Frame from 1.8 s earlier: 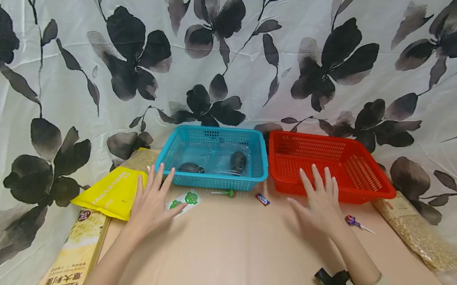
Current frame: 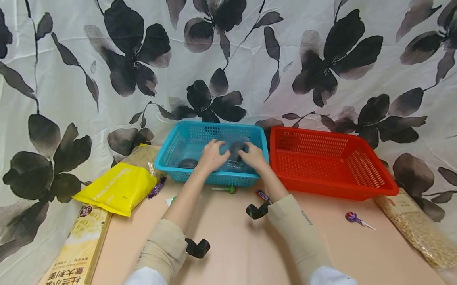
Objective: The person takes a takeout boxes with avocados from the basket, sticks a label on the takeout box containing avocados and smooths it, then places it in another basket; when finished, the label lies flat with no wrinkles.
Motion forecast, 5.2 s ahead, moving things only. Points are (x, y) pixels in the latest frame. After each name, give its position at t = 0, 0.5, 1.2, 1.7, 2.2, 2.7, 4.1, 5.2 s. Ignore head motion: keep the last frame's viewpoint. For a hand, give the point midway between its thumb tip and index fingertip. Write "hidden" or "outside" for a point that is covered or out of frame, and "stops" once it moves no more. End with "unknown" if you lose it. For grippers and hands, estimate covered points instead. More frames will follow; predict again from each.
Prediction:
clear takeout box with avocado: (233, 152) (239, 145) (257, 217) (250, 219) stops
round green label: (194, 195) (194, 195) (194, 195) (194, 195) (194, 195) (194, 195) (214, 195) (245, 196)
round green label: (178, 203) (178, 203) (178, 203) (178, 203) (178, 203) (178, 203) (196, 206) (223, 200)
white label backing sheet: (171, 201) (171, 201) (171, 201) (171, 201) (171, 201) (171, 201) (207, 205) (237, 199)
left hand: (226, 148) (225, 146) (240, 230) (230, 225) (228, 222) (186, 192) (205, 194) (231, 196)
right hand: (241, 146) (254, 139) (276, 214) (268, 214) (269, 211) (273, 210) (266, 201) (251, 196)

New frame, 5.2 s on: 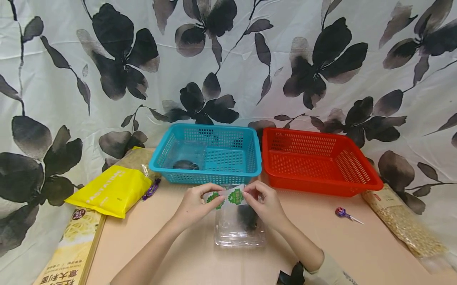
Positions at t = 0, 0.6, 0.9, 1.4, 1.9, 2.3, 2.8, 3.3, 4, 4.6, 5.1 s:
round green label: (236, 196) (241, 192) (241, 194) (249, 190) (251, 193) (250, 194) (241, 194) (241, 198) (241, 207) stops
round green label: (215, 199) (222, 195) (219, 196) (175, 193) (163, 207) stops
white label backing sheet: (226, 197) (231, 194) (230, 195) (183, 191) (171, 203) stops
left hand: (223, 196) (215, 194) (211, 193) (167, 192) (154, 208) (156, 198) (217, 189) (231, 197) (232, 206) stops
right hand: (243, 195) (248, 191) (248, 192) (256, 190) (257, 193) (257, 193) (248, 193) (248, 196) (246, 206) stops

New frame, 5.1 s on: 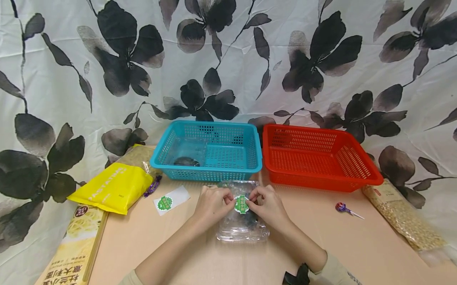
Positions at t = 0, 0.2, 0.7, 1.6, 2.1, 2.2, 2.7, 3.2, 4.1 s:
clear takeout box with avocado: (242, 213) (242, 213) (242, 213) (242, 213) (244, 213) (244, 215) (272, 182) (294, 145) (289, 154)
round green label: (241, 204) (241, 204) (242, 204) (241, 204) (243, 206) (244, 208) (272, 176) (296, 140) (291, 153)
left hand: (231, 203) (231, 201) (238, 211) (224, 204) (223, 211) (225, 214) (252, 190) (283, 149) (286, 170)
right hand: (247, 203) (247, 202) (243, 208) (261, 199) (265, 206) (266, 207) (300, 179) (320, 139) (300, 158)

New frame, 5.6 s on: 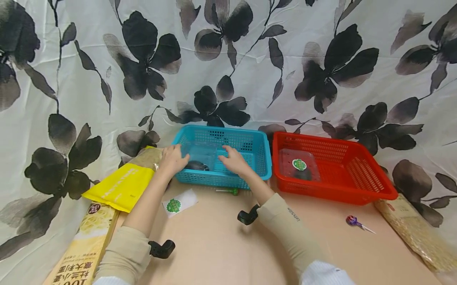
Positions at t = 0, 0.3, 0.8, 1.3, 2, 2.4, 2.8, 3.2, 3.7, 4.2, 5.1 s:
clear takeout box with avocado: (199, 157) (199, 157) (205, 154) (214, 137) (256, 200) (256, 214) (255, 216) stops
round green label: (174, 206) (174, 206) (174, 206) (174, 206) (174, 206) (174, 206) (174, 206) (174, 206) (174, 206) (175, 205) (197, 192)
white label backing sheet: (180, 203) (180, 203) (180, 203) (180, 203) (180, 203) (180, 203) (180, 203) (180, 203) (180, 203) (183, 202) (202, 191)
left hand: (182, 150) (186, 155) (193, 157) (201, 137) (237, 216) (239, 229) (239, 224) (209, 201) (175, 201) (169, 204) (190, 183)
right hand: (219, 151) (208, 155) (212, 153) (230, 137) (277, 195) (277, 211) (275, 212) (277, 210) (276, 210) (277, 211) (288, 197)

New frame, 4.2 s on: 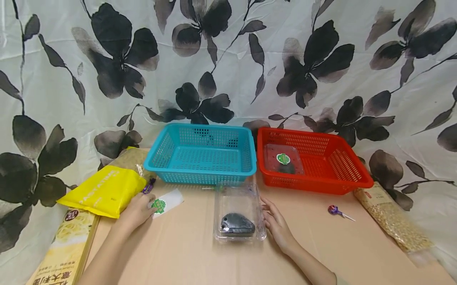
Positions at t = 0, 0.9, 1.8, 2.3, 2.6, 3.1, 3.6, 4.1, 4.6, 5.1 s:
round green label: (159, 206) (180, 191) (222, 194) (224, 196) (230, 193) (239, 194) (238, 196) (237, 196) (238, 202) (239, 202)
white label backing sheet: (166, 203) (184, 191) (220, 191) (227, 193) (220, 192) (174, 198) (173, 202) stops
left hand: (153, 206) (172, 183) (217, 185) (217, 186) (204, 183) (158, 190) (157, 198) (207, 192) (231, 201) (230, 199)
right hand: (262, 206) (271, 192) (228, 190) (231, 193) (237, 192) (246, 191) (245, 192) (244, 192) (244, 199) (243, 199)

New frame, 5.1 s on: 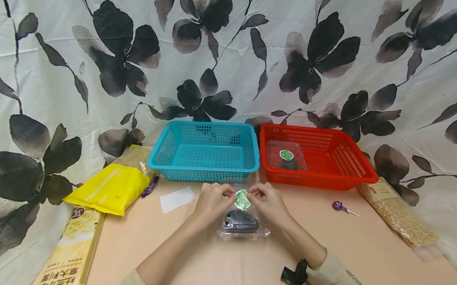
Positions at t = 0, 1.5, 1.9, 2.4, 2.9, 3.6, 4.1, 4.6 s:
clear takeout box with avocado: (243, 211) (243, 211) (243, 211) (244, 210) (257, 211) (318, 156) (329, 150) (323, 157)
round green label: (242, 199) (242, 202) (242, 201) (243, 202) (256, 203) (318, 148) (327, 142) (323, 154)
left hand: (234, 196) (236, 212) (226, 205) (221, 212) (239, 224) (302, 163) (316, 159) (313, 174)
right hand: (247, 196) (246, 209) (254, 205) (266, 204) (280, 202) (345, 154) unknown

